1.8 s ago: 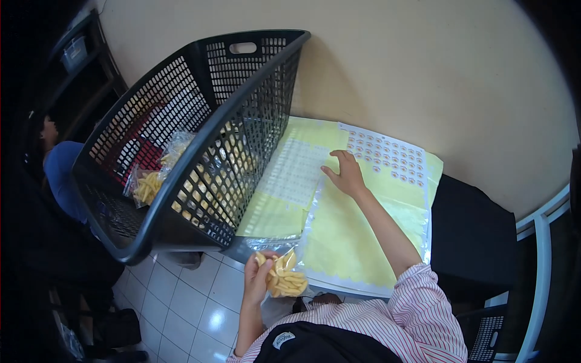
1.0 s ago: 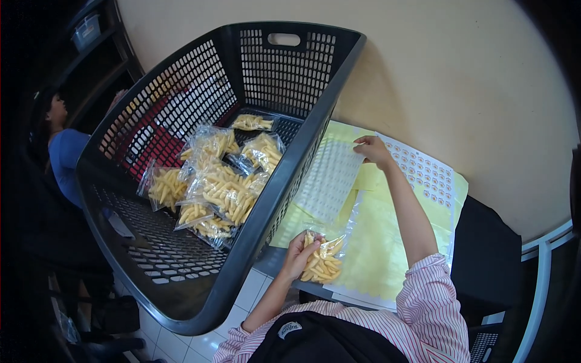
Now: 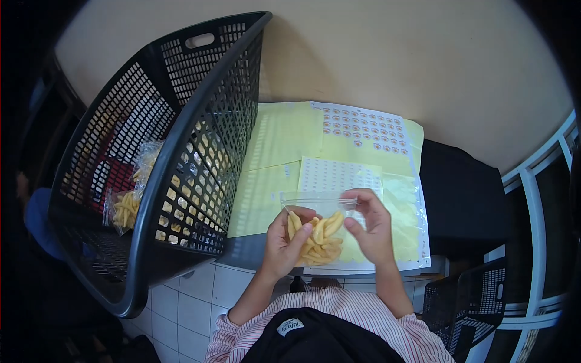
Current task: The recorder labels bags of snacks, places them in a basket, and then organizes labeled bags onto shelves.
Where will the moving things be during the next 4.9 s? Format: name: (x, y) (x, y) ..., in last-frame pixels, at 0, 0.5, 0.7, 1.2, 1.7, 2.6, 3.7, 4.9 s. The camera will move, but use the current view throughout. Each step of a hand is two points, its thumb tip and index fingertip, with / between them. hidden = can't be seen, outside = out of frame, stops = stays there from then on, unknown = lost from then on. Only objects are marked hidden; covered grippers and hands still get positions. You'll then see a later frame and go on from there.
clear bag of yellow snack sticks: (318, 232) (332, 257) (329, 257) (323, 258) (321, 255) (315, 239) (307, 233) (286, 272)
left hand: (307, 224)/(310, 214) (331, 226)/(328, 207) (329, 226)/(323, 207) (326, 228)/(310, 194) (319, 223)/(301, 198) (305, 219)/(274, 193) (276, 213)/(238, 190) (263, 260)/(246, 230)
right hand: (342, 217)/(348, 198) (346, 224)/(346, 219) (341, 229)/(343, 222) (333, 230)/(336, 224) (328, 226)/(331, 223) (336, 215)/(335, 210) (336, 207)/(336, 205) (302, 256)/(303, 252)

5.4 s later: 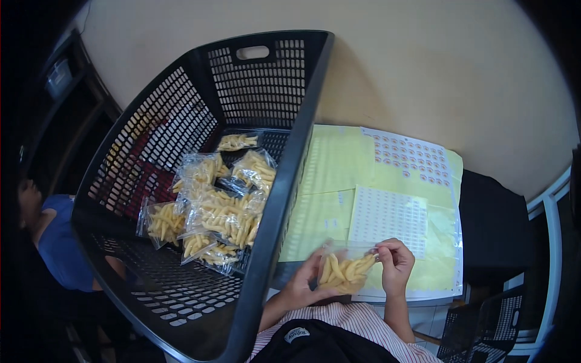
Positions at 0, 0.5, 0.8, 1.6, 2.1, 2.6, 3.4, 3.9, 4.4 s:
clear bag of yellow snack sticks: (346, 269) (353, 241) (358, 242) (360, 242) (375, 238) (365, 230) (369, 226) stops
small white label: hidden hidden hidden (422, 210) (396, 213) (366, 226) (351, 222) (353, 222) (356, 224)
left hand: (331, 279)/(324, 241) (344, 238)/(356, 228) (351, 235)/(363, 231) (356, 242)/(361, 233) (377, 249)/(362, 214) (376, 247)/(356, 214) (374, 249)/(349, 213) (375, 250)/(350, 212) (377, 250)/(359, 214)
right hand: (377, 248)/(374, 247) (425, 227)/(434, 215) (415, 219)/(427, 208) (422, 212)/(423, 210) (395, 218)/(397, 213) (374, 228)/(376, 225) (354, 223)/(360, 222) (357, 223)/(363, 222) (362, 222)/(385, 194)

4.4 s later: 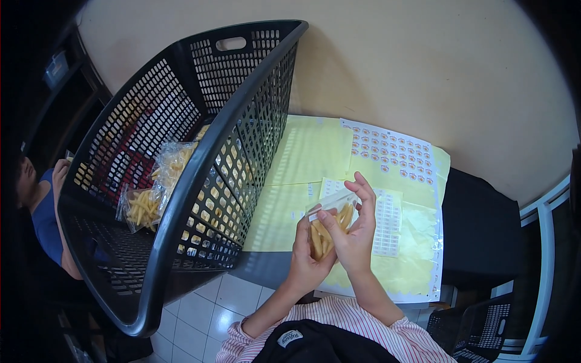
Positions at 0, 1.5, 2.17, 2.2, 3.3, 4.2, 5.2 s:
clear bag of yellow snack sticks: (330, 222) (321, 277) (357, 272) (356, 273) hidden (322, 249) (318, 250)
left hand: (339, 246)/(318, 207) (304, 257)/(314, 256) (341, 249)/(350, 246) (338, 249)/(347, 246) unknown
right hand: (320, 215)/(346, 187) (331, 269)/(334, 245) (370, 257)/(374, 238) (369, 258)/(373, 239) (377, 174)/(388, 169) (382, 173)/(390, 171) (397, 166)/(396, 165)

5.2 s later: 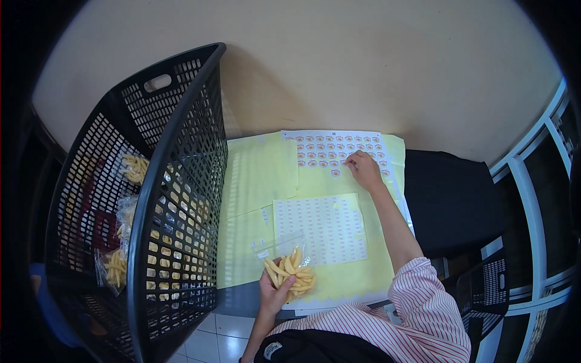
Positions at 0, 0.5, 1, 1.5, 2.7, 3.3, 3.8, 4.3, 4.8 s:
round logo sticker: hidden hidden hidden (346, 162) (296, 263) (292, 268) (293, 270) (297, 269) (291, 266)
left hand: (292, 276)/(280, 259) (291, 275)/(279, 259) (291, 273)/(279, 257) (292, 274)/(281, 258) (283, 268)/(282, 253) (282, 267)/(283, 252) (280, 266)/(283, 252) (290, 269)/(285, 254) (284, 266)/(279, 253)
right hand: (350, 165)/(348, 164) (351, 158)/(350, 157) (348, 155)/(349, 157) (349, 162)/(349, 160) (311, 260)/(304, 259) (309, 269)/(300, 268) (309, 272)/(301, 271) (311, 272)/(300, 271) (313, 285)/(298, 274)

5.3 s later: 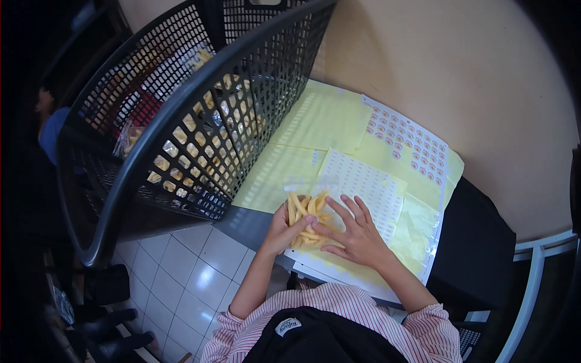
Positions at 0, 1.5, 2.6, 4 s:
clear bag of yellow snack sticks: (309, 214) (300, 207) (459, 170) (471, 172)
round logo sticker: (310, 222) (287, 208) (460, 173) hidden
left hand: (312, 218)/(305, 199) (292, 214)/(288, 185) (175, 255)/(149, 243) unknown
right hand: (324, 248)/(318, 224) (325, 90)/(340, 53) (457, 175)/(462, 173) (174, 96)/(173, 65)

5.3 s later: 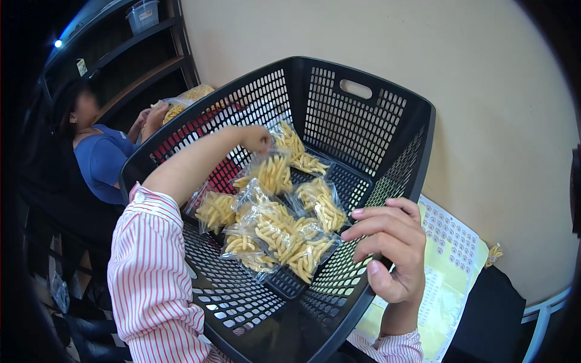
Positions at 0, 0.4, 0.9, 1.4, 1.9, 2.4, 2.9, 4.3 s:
clear bag of yellow snack sticks: (271, 171) (315, 104) (544, 251) (453, 315) (404, 302) (396, 303) (394, 305) (385, 291)
left hand: (264, 149)/(265, 149) (312, 35)/(309, 30) (543, 100)/(527, 85) (466, 293)/(469, 279) (411, 290)/(408, 273) (405, 292)/(400, 272) (403, 295)/(395, 275) (389, 287)/(375, 264)
right hand: (369, 264)/(366, 257) (383, 246)/(392, 237) (510, 258)/(521, 264) (477, 293)/(481, 281) (424, 287)/(425, 281) (409, 291)/(412, 288) (406, 294)/(410, 290) (405, 288)/(409, 285)

